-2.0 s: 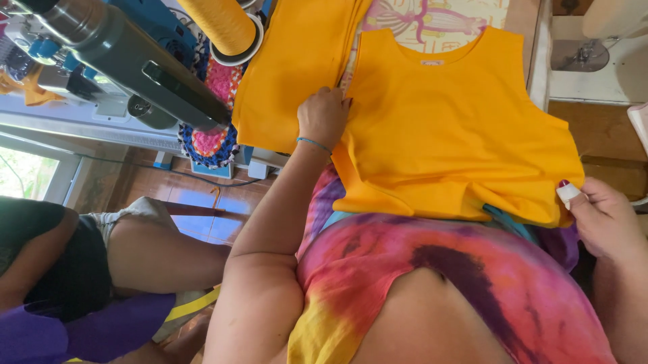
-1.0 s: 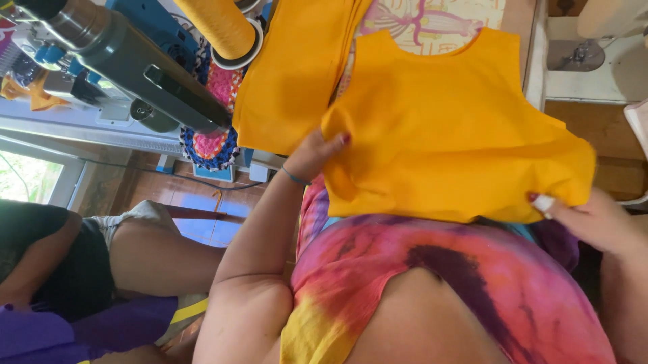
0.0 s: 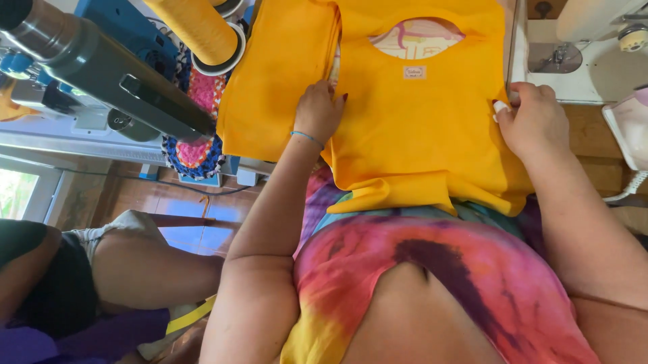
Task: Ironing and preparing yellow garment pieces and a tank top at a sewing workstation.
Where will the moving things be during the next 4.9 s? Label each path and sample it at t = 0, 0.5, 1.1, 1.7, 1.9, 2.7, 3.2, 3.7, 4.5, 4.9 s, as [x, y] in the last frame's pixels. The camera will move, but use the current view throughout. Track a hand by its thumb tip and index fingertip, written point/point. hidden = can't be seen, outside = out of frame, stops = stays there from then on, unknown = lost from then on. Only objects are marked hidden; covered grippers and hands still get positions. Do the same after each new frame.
yellow tank top: [420, 111] [421, 107] [418, 103] [423, 99] [424, 104] [426, 133] [420, 118] [423, 117] [415, 72] [418, 79]
left hand: [342, 94]/[330, 93] [331, 92]/[326, 90] [387, 78]/[369, 48] [435, 103]/[427, 66] [426, 106]/[419, 68] [387, 210]/[384, 206] [392, 200]/[386, 184] [331, 185]/[342, 171] [324, 45]/[317, 47] [323, 89]/[302, 70]
right hand: [500, 104]/[512, 87] [512, 108]/[507, 90] [452, 74]/[462, 43] [457, 70]/[466, 41] [459, 75]/[465, 47] [462, 223]/[460, 213] [464, 203]/[469, 194] [518, 200]/[515, 185] [506, 48]/[497, 41] [452, 93]/[451, 67]

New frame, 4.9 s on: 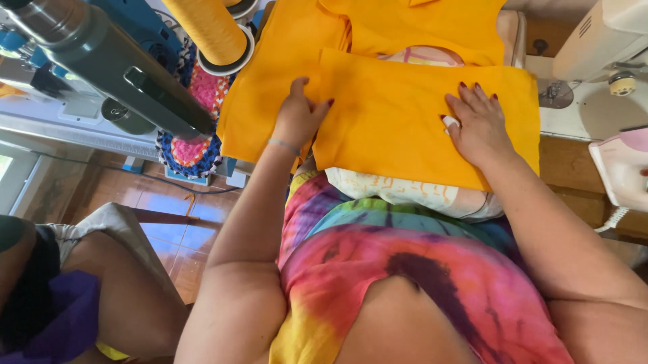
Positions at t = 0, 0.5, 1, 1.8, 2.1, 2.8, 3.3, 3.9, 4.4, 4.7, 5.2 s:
white and pink iron: [624, 170] [624, 170] [624, 170] [624, 170] [624, 170] [644, 154] [430, 119] [432, 94] [443, 105] [422, 87] [426, 91]
left hand: [328, 102]/[308, 81] [317, 127]/[315, 132] [343, 139]/[312, 145] [389, 105]/[375, 75] [391, 103]/[378, 73] [382, 100]/[374, 73] [362, 97]/[366, 70] [364, 97]/[362, 66] [362, 97]/[360, 64] stops
right hand: [450, 118]/[450, 94] [446, 121]/[449, 95] [447, 123]/[450, 96] [459, 115]/[476, 89] [527, 180]/[538, 156] outside [434, 91]/[454, 86] [429, 67]/[451, 65] [433, 87]/[439, 61] [411, 76]/[434, 63] [415, 66]/[448, 68]

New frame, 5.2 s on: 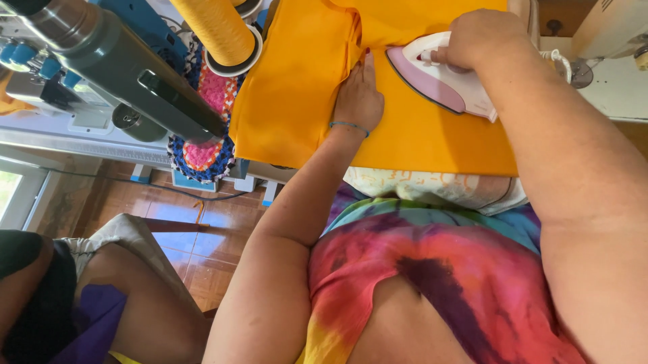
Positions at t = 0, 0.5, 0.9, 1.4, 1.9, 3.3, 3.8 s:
white and pink iron: [446, 79] [465, 85] [465, 75] [461, 66] [449, 73] [456, 61] [450, 63]
left hand: [371, 89]/[368, 53] [378, 88]/[376, 62] [377, 88]/[374, 61] [376, 88]/[376, 65] [370, 79]/[368, 54] outside/[477, 7] outside/[479, 7]
right hand: [430, 54]/[464, 54] [451, 61]/[489, 58] [449, 52]/[487, 56] [443, 46]/[479, 52] [429, 48]/[456, 46] [456, 34]/[462, 23] [481, 89]/[483, 81]

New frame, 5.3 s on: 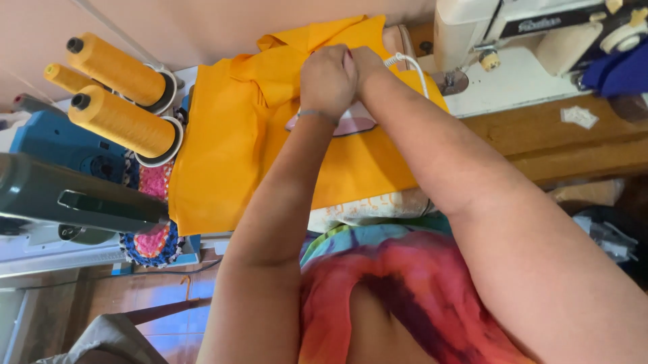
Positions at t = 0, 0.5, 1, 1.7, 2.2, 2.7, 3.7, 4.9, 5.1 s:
white and pink iron: [342, 113] [340, 115] [338, 111] [357, 110] [368, 112] [353, 106] [366, 113] [347, 118] [352, 125]
left hand: [348, 58]/[349, 65] [302, 155]/[301, 177] [302, 148]/[295, 167] [304, 144]/[303, 163] [306, 145]/[304, 162] [307, 145]/[304, 164] [305, 147]/[292, 126] [293, 150]/[283, 122] [287, 151]/[283, 125]
right hand: [351, 75]/[351, 79] [329, 73]/[349, 79] [327, 72]/[349, 81] [350, 69]/[371, 86] [363, 68]/[383, 86] [352, 70]/[368, 78] [370, 88]/[385, 91] [331, 83]/[360, 98] [342, 93]/[367, 106]

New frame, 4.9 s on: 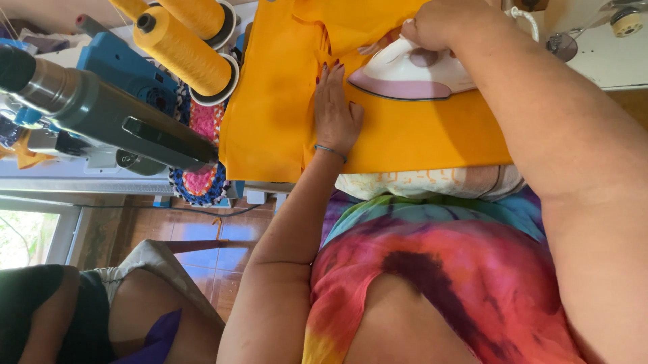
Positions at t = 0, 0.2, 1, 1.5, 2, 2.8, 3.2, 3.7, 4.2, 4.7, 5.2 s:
white and pink iron: [415, 73] [420, 81] [420, 79] [417, 67] [432, 69] [411, 73] [428, 96] [414, 99] [406, 94] [417, 71] [421, 67]
left hand: [348, 104]/[342, 70] [341, 104]/[341, 75] [340, 97]/[338, 75] [350, 101]/[339, 77] [350, 99]/[341, 78] [350, 91]/[336, 73] [344, 91]/[333, 73] [338, 103]/[336, 81] [347, 216]/[351, 206] [351, 187]/[341, 174] [350, 185]/[337, 173]
right hand: [406, 29]/[434, 50] [417, 41]/[442, 61] [417, 27]/[440, 47] [428, 27]/[435, 41] [460, 50]/[441, 42] [404, 21]/[427, 44] [425, 54]/[448, 71] [410, 60]/[429, 71] [397, 47]/[406, 47] [416, 14]/[442, 38] [436, 34]/[431, 33]

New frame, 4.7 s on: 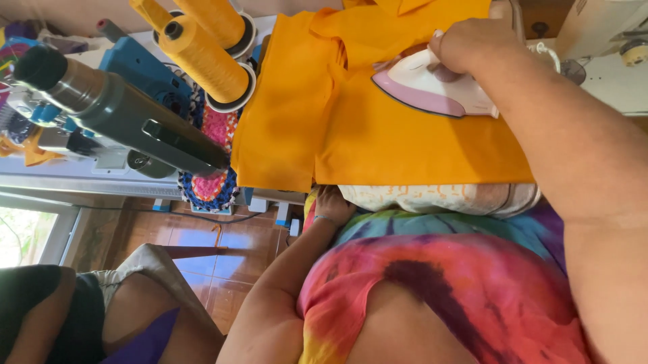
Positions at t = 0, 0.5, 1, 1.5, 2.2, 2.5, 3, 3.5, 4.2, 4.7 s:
white and pink iron: [433, 87] [437, 83] [438, 80] [438, 77] [442, 93] [429, 90] [433, 82] [435, 83] [428, 98] [428, 104]
right hand: [436, 32]/[459, 56] [455, 52]/[449, 51] [453, 36]/[459, 51] [456, 53]/[460, 52] [447, 43]/[472, 67] [442, 46]/[454, 61] [449, 56]/[452, 53] [459, 62]/[450, 51] [427, 51]/[449, 71] [424, 55]/[436, 72]

